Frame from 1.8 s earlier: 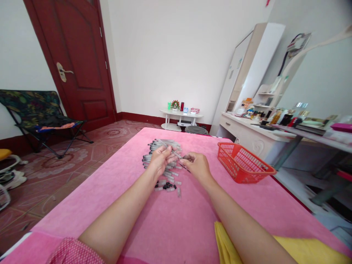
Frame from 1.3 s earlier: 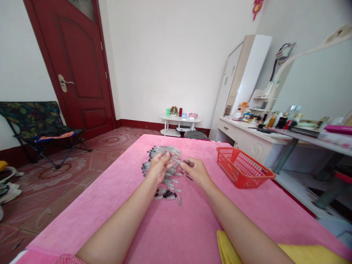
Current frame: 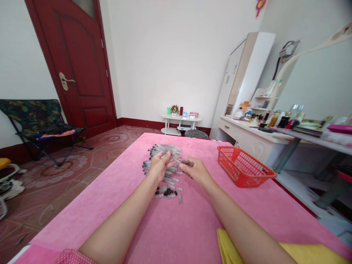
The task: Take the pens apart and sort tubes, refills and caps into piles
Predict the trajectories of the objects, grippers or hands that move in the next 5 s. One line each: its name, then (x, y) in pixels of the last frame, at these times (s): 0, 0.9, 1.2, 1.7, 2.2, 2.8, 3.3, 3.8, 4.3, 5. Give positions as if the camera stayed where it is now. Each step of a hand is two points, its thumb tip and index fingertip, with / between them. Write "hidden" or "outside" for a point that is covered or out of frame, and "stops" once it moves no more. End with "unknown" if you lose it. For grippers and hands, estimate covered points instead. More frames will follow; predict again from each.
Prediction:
clear pen tube: (168, 158) (160, 154) (169, 152) (160, 152) (177, 153) (229, 150) hidden hidden hidden hidden
black pen refill: hidden (172, 178) (178, 172) (191, 167) hidden hidden hidden hidden hidden hidden
left hand: (172, 152)/(171, 153) (164, 149)/(164, 151) (175, 154)/(173, 155) (167, 151)/(166, 153) (184, 157)/(183, 158) (160, 154)/(163, 156) (160, 155)/(163, 158) (151, 153)/(155, 154) stops
right hand: (179, 164)/(181, 168) (176, 181)/(181, 184) (180, 173)/(178, 172) (196, 171)/(195, 171) (182, 168)/(183, 161) (227, 152)/(229, 149) (185, 169)/(185, 169) (171, 180)/(170, 177) (171, 185)/(173, 181) (170, 186)/(171, 183)

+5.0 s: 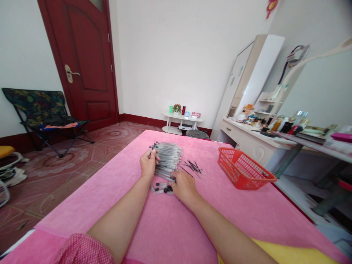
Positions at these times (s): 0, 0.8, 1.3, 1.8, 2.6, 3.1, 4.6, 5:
clear pen tube: (165, 177) (173, 149) (175, 160) (166, 155) (176, 159) (179, 161) stops
left hand: (156, 150)/(158, 152) (178, 152)/(181, 152) (178, 154)/(177, 156) (165, 149)/(165, 150) (177, 162)/(180, 160) (178, 163)/(183, 159) (175, 163)/(180, 161) (173, 164)/(178, 164)
right hand: (171, 183)/(172, 180) (180, 163)/(179, 169) (178, 166)/(179, 173) (184, 171)/(181, 169) (193, 155)/(192, 157) (188, 159)/(190, 169) (185, 163)/(187, 165) (188, 165)/(188, 168)

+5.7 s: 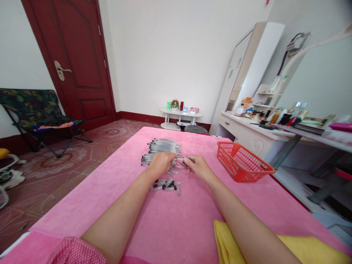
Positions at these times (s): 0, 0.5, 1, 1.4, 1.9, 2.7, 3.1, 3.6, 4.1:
clear pen tube: (176, 158) (167, 154) (166, 153) (184, 157) (231, 138) hidden hidden hidden hidden
bunch of black pen refills: (188, 164) (188, 164) (188, 164) (188, 164) (188, 164) (187, 161) (186, 160) (199, 152) (204, 157)
left hand: (172, 160)/(174, 161) (166, 155)/(169, 155) (168, 154)/(171, 152) (183, 160)/(186, 157) (164, 148)/(166, 144) (158, 149)/(161, 148) stops
right hand: (182, 160)/(184, 166) (196, 161)/(199, 167) (205, 163)/(212, 168) (189, 158)/(188, 157) (239, 141)/(240, 141) (188, 168)/(193, 156) (190, 166)/(190, 160) (196, 152)/(197, 155) (198, 153)/(199, 159)

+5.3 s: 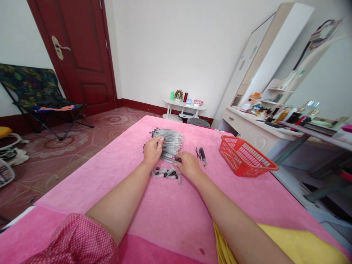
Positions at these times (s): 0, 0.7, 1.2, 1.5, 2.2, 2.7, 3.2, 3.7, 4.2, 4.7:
clear pen tube: (171, 160) (186, 143) (183, 150) (180, 150) (175, 143) (173, 137) (174, 140) (173, 140) (172, 140) (165, 138)
left hand: (163, 139)/(166, 140) (183, 148)/(188, 143) (180, 152)/(184, 150) (179, 151)/(179, 153) (175, 143)/(178, 141) (172, 130)/(171, 129) (176, 135)/(174, 134) (176, 135)/(173, 135) (175, 135)/(173, 135) (170, 134)/(168, 135)
right hand: (175, 164)/(176, 161) (195, 149)/(198, 153) (187, 152)/(191, 158) (187, 152)/(187, 156) (184, 148)/(184, 151) (183, 143)/(182, 151) (183, 146)/(184, 150) (183, 145)/(183, 153) (181, 147)/(182, 150) (181, 153)/(184, 154)

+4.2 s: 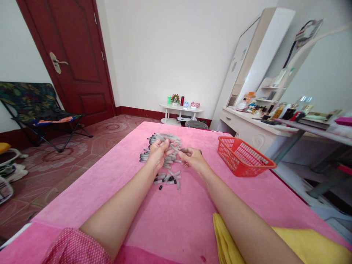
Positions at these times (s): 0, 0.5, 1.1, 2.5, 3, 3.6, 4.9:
clear pen tube: (168, 146) (161, 144) (165, 142) (233, 140) hidden hidden hidden
clear pen tube: hidden hidden hidden (162, 164) (163, 164) (177, 153) (167, 146)
left hand: (171, 140)/(169, 140) (166, 139)/(165, 141) (171, 140)/(169, 142) (161, 159)/(163, 157) (156, 165)/(160, 161) (176, 155)/(180, 154) (168, 140)/(167, 140)
right hand: (177, 152)/(179, 155) (178, 157)/(181, 159) (176, 161)/(180, 166) (233, 143)/(239, 146) (210, 144)/(209, 144) (182, 153)/(183, 162) (177, 155)/(178, 159)

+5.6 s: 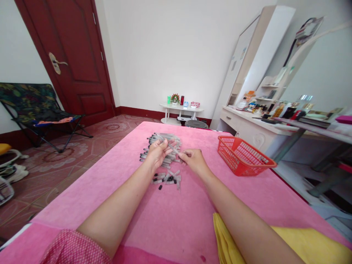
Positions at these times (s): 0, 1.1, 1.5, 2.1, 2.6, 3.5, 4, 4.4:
clear pen tube: (168, 147) (167, 147) (161, 144) (160, 139) (167, 144) (232, 142) hidden hidden
clear pen with black cap: hidden hidden hidden hidden hidden (162, 163) (167, 158) (178, 154)
black pen refill: hidden hidden (175, 164) (179, 160) (189, 159) (207, 156) stops
left hand: (168, 140)/(168, 140) (170, 142)/(169, 144) (165, 140)/(163, 142) (169, 140)/(165, 141) (171, 140)/(169, 143) (157, 163)/(161, 160) (163, 160)/(167, 160) (177, 156)/(180, 154)
right hand: (178, 153)/(179, 158) (180, 159)/(183, 159) (175, 169)/(178, 167) (186, 169)/(183, 166) (193, 154)/(195, 152) (234, 147)/(237, 148) (193, 151)/(192, 148) (182, 156)/(183, 162)

